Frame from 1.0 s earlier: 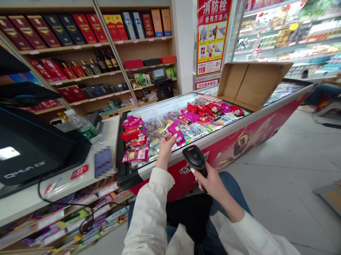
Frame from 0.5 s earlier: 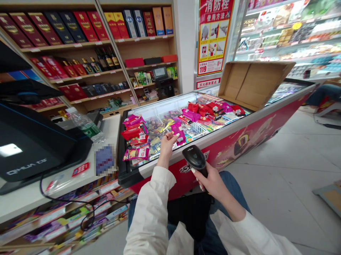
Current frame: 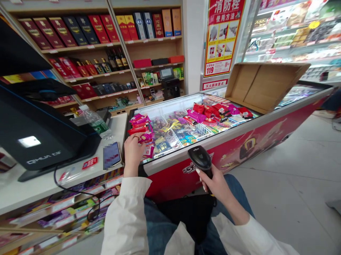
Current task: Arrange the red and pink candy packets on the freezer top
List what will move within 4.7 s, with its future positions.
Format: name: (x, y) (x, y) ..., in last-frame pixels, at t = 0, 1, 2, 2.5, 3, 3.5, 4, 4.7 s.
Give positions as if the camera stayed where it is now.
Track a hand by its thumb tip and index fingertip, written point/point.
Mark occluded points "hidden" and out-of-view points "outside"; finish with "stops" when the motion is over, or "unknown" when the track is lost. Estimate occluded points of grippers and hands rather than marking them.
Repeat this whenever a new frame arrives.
black barcode scanner: (201, 160) (221, 156) (206, 151) (204, 150) (206, 154) (212, 153) (212, 153) (199, 153)
pink candy packet: (145, 139) (140, 144) stops
pink candy packet: (197, 115) (197, 115) (188, 133) (188, 132) (165, 120) (159, 123) stops
red candy packet: hidden hidden (193, 112) (193, 112) (193, 112) (193, 112) (185, 122) (187, 135)
left hand: (143, 142)/(146, 134) (200, 114)/(192, 113) (190, 134)/(181, 127) (191, 135)/(184, 126) (166, 125)/(167, 116) (177, 126)/(181, 119) (184, 125)/(184, 125) (179, 131)/(174, 133)
right hand: (196, 170)/(200, 172) (214, 163)/(218, 170) (200, 159)/(203, 162) (198, 159)/(200, 160) (201, 162)/(205, 165) (207, 159)/(210, 164) (207, 160)/(211, 165) (195, 163)/(198, 164)

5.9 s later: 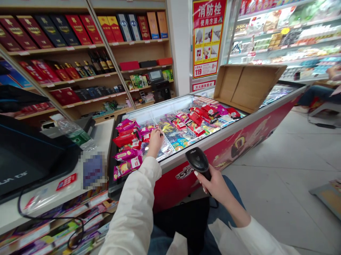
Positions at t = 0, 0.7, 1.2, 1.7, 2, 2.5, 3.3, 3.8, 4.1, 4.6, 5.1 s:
black barcode scanner: (199, 162) (203, 160) (199, 162) (189, 163) (188, 164) (190, 164) (194, 164) (197, 162) (199, 160) (203, 160) (195, 161)
red candy packet: (179, 125) (181, 126) (175, 132) (173, 137) (173, 137) (172, 139) (164, 136) (156, 132) (153, 134) stops
red candy packet: (197, 129) (197, 129) (197, 129) (197, 129) (197, 129) (197, 129) (197, 129) (197, 129) (197, 129) (192, 133) (172, 136)
left hand: (163, 136)/(165, 134) (178, 131)/(181, 126) (173, 128)/(175, 133) (174, 134)/(173, 136) (176, 135)/(172, 136) (176, 135)/(169, 137) (167, 141)/(166, 133) (156, 139)/(158, 128) (183, 136)/(191, 125) (193, 138)/(186, 132) (170, 129)/(174, 134)
right hand: (195, 172)/(197, 173) (199, 169)/(202, 172) (194, 172)/(198, 172) (186, 174)/(189, 174) (185, 175)/(188, 176) (186, 175)/(190, 176) (189, 175)/(192, 175) (193, 172)/(195, 173) (196, 169)/(198, 170) (198, 169)/(201, 170) (191, 171)/(195, 173)

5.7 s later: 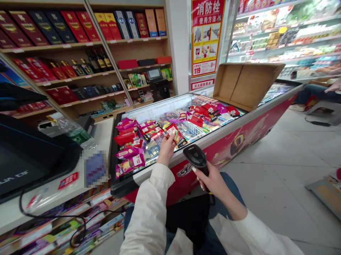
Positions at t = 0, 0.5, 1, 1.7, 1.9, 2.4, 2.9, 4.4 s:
black barcode scanner: (196, 159) (196, 158) (195, 158) (196, 158) (197, 157) (198, 157) (208, 153) (192, 159)
red candy packet: (175, 135) (175, 134) (176, 132) (177, 132) (174, 130) (152, 134) (154, 136) (154, 136)
red candy packet: (195, 120) (195, 120) (195, 120) (195, 120) (195, 120) (195, 120) (195, 120) (173, 136)
right hand: (192, 168)/(196, 169) (192, 168)/(195, 169) (191, 168)/(196, 169) (191, 168)/(195, 169) (193, 168)/(197, 170) (195, 166)/(198, 169) (204, 161)/(208, 165) (191, 171)/(190, 167)

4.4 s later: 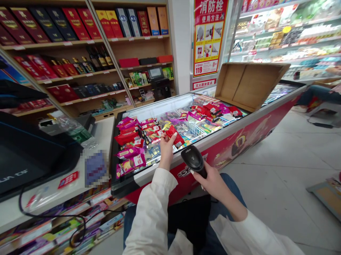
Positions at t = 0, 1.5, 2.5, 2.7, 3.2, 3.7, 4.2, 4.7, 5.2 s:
black barcode scanner: (194, 160) (198, 160) (207, 157) (203, 158) (199, 156) (198, 158) (203, 158) (208, 156) (214, 155)
red candy packet: (174, 136) (154, 129) (151, 129) stops
pink candy packet: (183, 116) (183, 116) (182, 121) (176, 128) (180, 131) (180, 131) (166, 141) (159, 138) (159, 138)
pink candy packet: (192, 119) (192, 119) (192, 119) (192, 119) (192, 119) (192, 119) (192, 119) (192, 119) (202, 119)
left hand: (177, 132)/(169, 134) (158, 129)/(159, 123) (181, 121)/(180, 123) (175, 127)/(179, 129) (183, 132)/(177, 132) (184, 133)/(179, 131) (162, 145)/(166, 138) (173, 138)/(177, 130) (203, 125)/(201, 120)
right hand: (193, 172)/(192, 168) (195, 172)/(197, 171) (203, 164)/(207, 168) (199, 166)/(202, 169) (195, 166)/(200, 167) (194, 167)/(197, 168) (199, 167)/(202, 169) (204, 164)/(207, 167) (210, 162)/(213, 166)

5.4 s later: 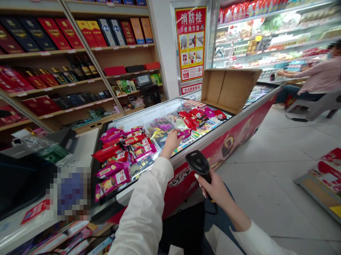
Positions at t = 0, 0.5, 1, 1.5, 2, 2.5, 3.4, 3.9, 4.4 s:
black barcode scanner: (199, 165) (191, 167) (186, 160) (189, 163) (189, 166) (204, 162) (198, 163) (190, 160) (191, 162)
pink candy packet: (184, 134) (167, 141) (167, 141) (166, 140) (135, 144) stops
red candy packet: (189, 123) (189, 123) (189, 123) (189, 123) (189, 123) (188, 127) (176, 146) (169, 142) (170, 141)
left hand: (185, 136)/(181, 132) (169, 139)/(167, 140) (172, 144)/(165, 139) (171, 145)/(165, 137) (140, 151)/(138, 139) (189, 127)/(182, 126) (180, 146)/(175, 143) (175, 145)/(167, 140) (175, 143)/(167, 137)
right hand: (194, 173)/(198, 176) (187, 176)/(191, 178) (181, 171)/(186, 174) (184, 174)/(190, 177) (185, 177)/(191, 181) (198, 169)/(204, 174) (193, 172)/(198, 178) (184, 170)/(189, 172) (186, 173)/(190, 175)

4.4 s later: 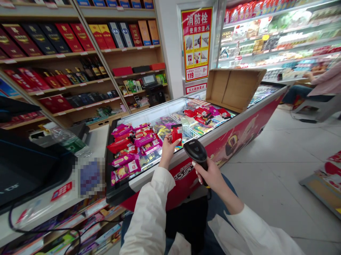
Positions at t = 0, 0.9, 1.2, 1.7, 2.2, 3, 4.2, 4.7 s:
black barcode scanner: (196, 153) (201, 154) (207, 151) (216, 149) (212, 151) (194, 152) (203, 155) (214, 153)
red candy packet: (177, 135) (151, 145) stops
red candy packet: (190, 113) (190, 113) (190, 113) (191, 110) (186, 118) (178, 134) (154, 152) (152, 153)
left hand: (181, 137)/(173, 132) (156, 148)/(151, 139) (162, 140)/(157, 132) (200, 111)/(205, 108) (189, 121)/(184, 118) (182, 137)/(175, 133) (153, 160)/(154, 147) (196, 128)/(200, 118)
right hand: (191, 162)/(195, 165) (196, 161)/(200, 167) (201, 157)/(206, 164) (211, 153)/(215, 160) (208, 156)/(210, 162) (189, 160)/(193, 163) (199, 162)/(202, 168) (208, 158)/(212, 164)

